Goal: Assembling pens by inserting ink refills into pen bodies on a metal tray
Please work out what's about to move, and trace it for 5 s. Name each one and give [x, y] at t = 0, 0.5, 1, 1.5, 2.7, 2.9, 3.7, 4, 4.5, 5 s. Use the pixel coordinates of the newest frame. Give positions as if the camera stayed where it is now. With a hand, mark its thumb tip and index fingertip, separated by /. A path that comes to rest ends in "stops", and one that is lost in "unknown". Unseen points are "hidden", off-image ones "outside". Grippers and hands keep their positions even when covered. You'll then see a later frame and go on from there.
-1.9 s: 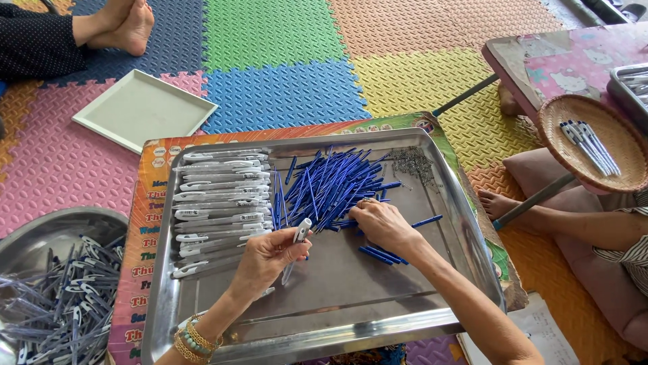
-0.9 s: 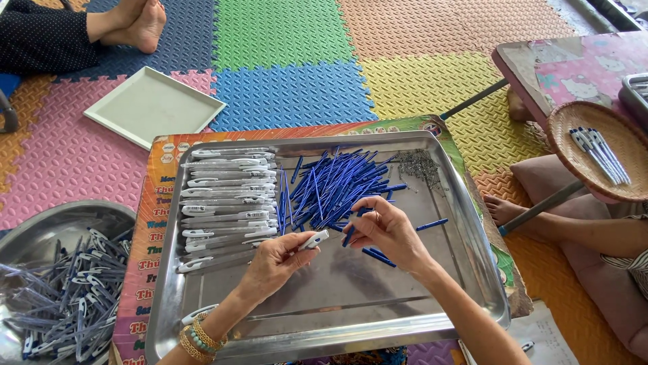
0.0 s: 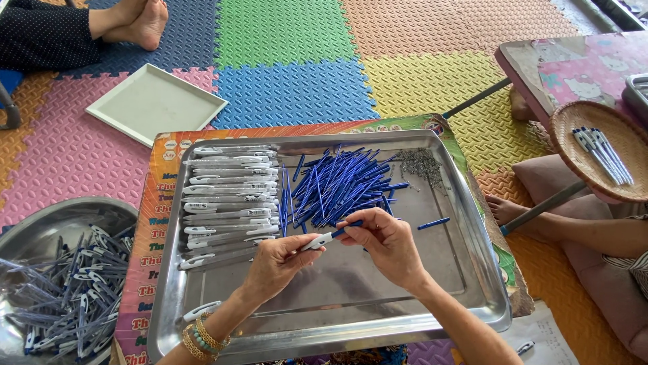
clear pen body with white clip: [305, 248] [304, 247] [305, 247] [308, 253] [52, 294] [81, 309] hidden hidden hidden hidden
short blue pen plunger: [344, 229] [338, 232] [332, 236] hidden hidden hidden hidden hidden hidden hidden
small metal spring: hidden hidden hidden hidden hidden hidden [333, 240] [316, 220] [307, 219] [314, 225]
left hand: [318, 257]/[320, 236] [318, 256]/[323, 239] [318, 254]/[323, 236] [324, 261]/[329, 241] [69, 281]/[56, 271] [92, 298]/[65, 284] [326, 246]/[331, 235] [309, 222]/[316, 215] [304, 220]/[306, 213] [310, 226]/[308, 218]
right hand: [350, 231]/[346, 221] [342, 236]/[345, 218] [344, 237]/[333, 223] [343, 240]/[339, 236] [414, 189]/[413, 176] [423, 191]/[417, 179] [338, 247]/[334, 225] [323, 208]/[325, 197] [324, 209]/[320, 190] [323, 229]/[321, 221]

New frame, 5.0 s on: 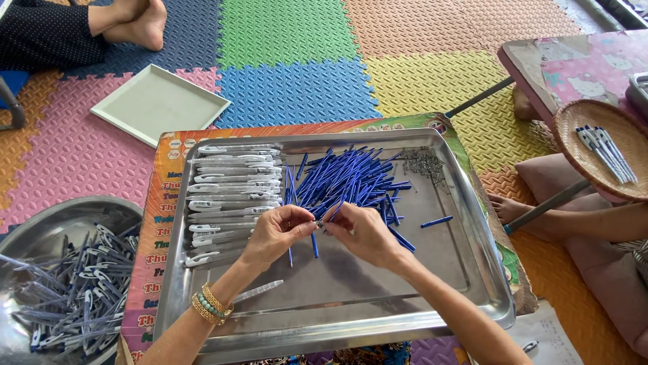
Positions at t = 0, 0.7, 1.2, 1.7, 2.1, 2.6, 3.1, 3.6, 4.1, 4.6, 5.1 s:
clear pen body with white clip: [239, 298] [239, 298] [239, 298] [239, 296] [264, 248] [288, 233] [294, 234] [305, 229] [295, 237] [289, 235] [294, 241]
thin blue ink refill: [337, 208] [341, 205] [339, 214] [368, 210] [383, 236] [375, 257] [378, 248] [376, 220] hidden hidden hidden
small metal spring: [319, 223] [321, 223] [331, 226] [339, 229] [342, 240] [333, 250] hidden hidden hidden hidden hidden
short blue pen plunger: [314, 242] [314, 242] [314, 242] [314, 242] [314, 242] [314, 242] [314, 242] [314, 242] [314, 242] [319, 238] [330, 232]
left hand: [315, 224]/[313, 216] [316, 230]/[314, 202] [316, 235]/[320, 205] [263, 301]/[264, 276] [257, 243]/[255, 217] [272, 229]/[269, 215] [279, 234]/[282, 229] [312, 259]/[309, 246] [304, 237]/[306, 222] [309, 245]/[307, 222] [309, 246]/[314, 238]
right hand: [328, 227]/[326, 219] [337, 210]/[335, 200] [326, 227]/[324, 219] [352, 221]/[353, 218] [363, 242]/[361, 236] [353, 258]/[355, 252] [354, 246]/[355, 244] [358, 224]/[359, 221] [327, 244]/[317, 243] [323, 243]/[320, 239] [340, 232]/[335, 222]

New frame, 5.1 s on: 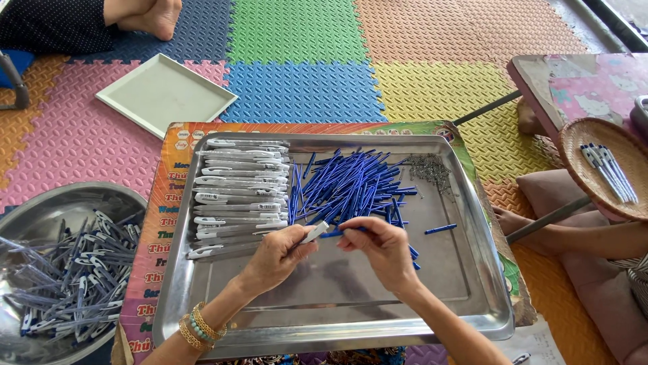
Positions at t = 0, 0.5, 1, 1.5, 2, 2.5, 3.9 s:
short blue pen plunger: [339, 232] [352, 229] [351, 227] [349, 232] [348, 231] [345, 235] [338, 236]
right hand: [347, 233]/[343, 223] [361, 228]/[355, 216] [359, 224]/[354, 208] [348, 233]/[343, 222] [349, 231]/[346, 223] [344, 234]/[343, 226] [347, 229]/[339, 228]

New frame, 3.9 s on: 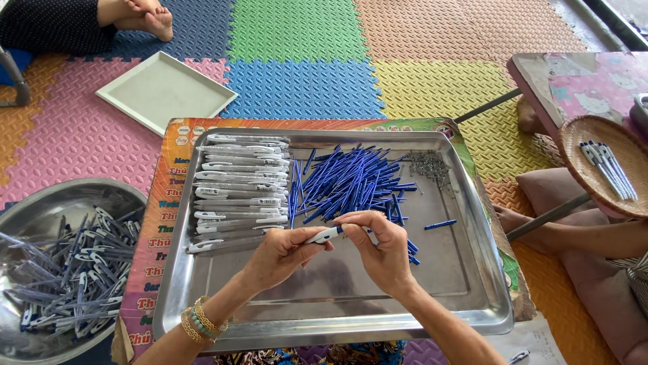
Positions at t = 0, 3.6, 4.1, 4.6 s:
thin blue ink refill: hidden hidden [330, 166] [396, 285]
left hand: [319, 246]/[330, 228] [303, 182]/[294, 154] [325, 184]/[335, 170] [382, 289]/[386, 279]

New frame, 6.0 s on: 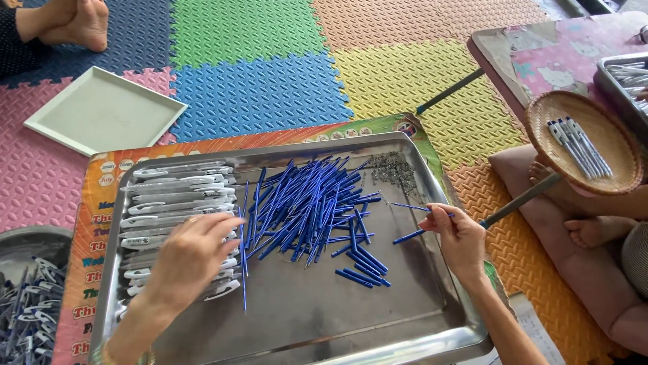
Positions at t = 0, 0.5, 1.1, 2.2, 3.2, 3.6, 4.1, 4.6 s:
thin blue ink refill: [417, 208] [417, 206] [419, 205] [420, 208] [376, 248] [360, 246] [362, 263] [343, 268]
small metal spring: hidden hidden hidden [379, 203] [337, 264] [319, 263] [304, 261] hidden
clear pen body with white clip: hidden hidden hidden hidden [184, 259] [178, 259] [255, 232] [275, 239]
left hand: [237, 246]/[242, 220] [378, 204]/[381, 199] [382, 196]/[384, 194] [373, 207]/[378, 201] [210, 270]/[209, 253] [203, 257]/[204, 242] [231, 225]/[225, 213] [252, 231]/[256, 226]
right hand: [437, 210]/[429, 208] [436, 208]/[427, 205] [438, 207]/[428, 202] [453, 209]/[435, 206] [361, 252]/[350, 253] [340, 252]/[331, 251] [334, 266]/[326, 255] [306, 263]/[298, 255]

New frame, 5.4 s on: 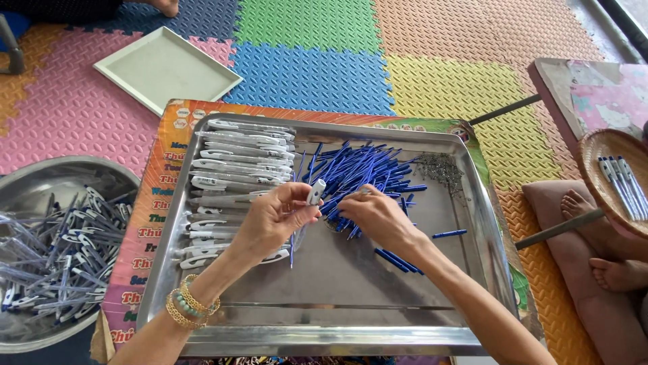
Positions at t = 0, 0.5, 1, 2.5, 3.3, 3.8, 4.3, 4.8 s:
clear pen body with white clip: [310, 206] [309, 208] [313, 221] [318, 226] [178, 180] [12, 264] hidden hidden
short blue pen plunger: hidden [343, 206] [361, 214] [348, 216] hidden hidden hidden hidden
thin blue ink refill: hidden hidden hidden hidden hidden hidden [410, 193] [452, 167]
left hand: [317, 210]/[317, 192] [319, 215]/[321, 197] [330, 227]/[335, 222] [333, 236]/[340, 215] [183, 196]/[192, 178] [53, 246]/[17, 227] [248, 191]/[252, 174] [340, 227]/[347, 221]
right hand: [338, 213]/[334, 209] [354, 207]/[342, 200] [366, 218]/[361, 206] [352, 241]/[354, 210] [392, 219]/[387, 195] [382, 211]/[376, 198] [403, 207]/[406, 178] [448, 183]/[453, 186]

